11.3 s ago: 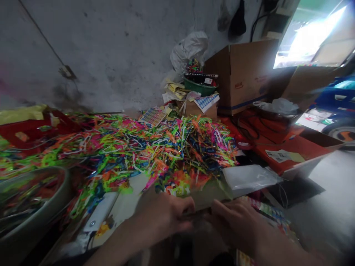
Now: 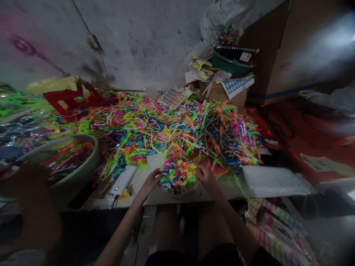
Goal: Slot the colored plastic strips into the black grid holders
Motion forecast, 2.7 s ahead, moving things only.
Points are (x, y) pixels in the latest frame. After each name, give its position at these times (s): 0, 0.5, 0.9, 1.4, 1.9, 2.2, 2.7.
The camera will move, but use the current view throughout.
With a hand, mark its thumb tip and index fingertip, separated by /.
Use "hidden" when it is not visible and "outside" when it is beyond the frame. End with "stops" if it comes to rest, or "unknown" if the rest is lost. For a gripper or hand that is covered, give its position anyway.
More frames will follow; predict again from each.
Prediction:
clear plastic bag: (179, 186) (179, 187) (178, 185) (177, 178) (178, 176) (177, 171) (179, 160)
left hand: (165, 174)/(164, 175) (164, 187)/(162, 190) unknown
right hand: (197, 170)/(193, 168) (199, 186)/(200, 190) (199, 173)/(201, 180) (193, 157)/(197, 160) unknown

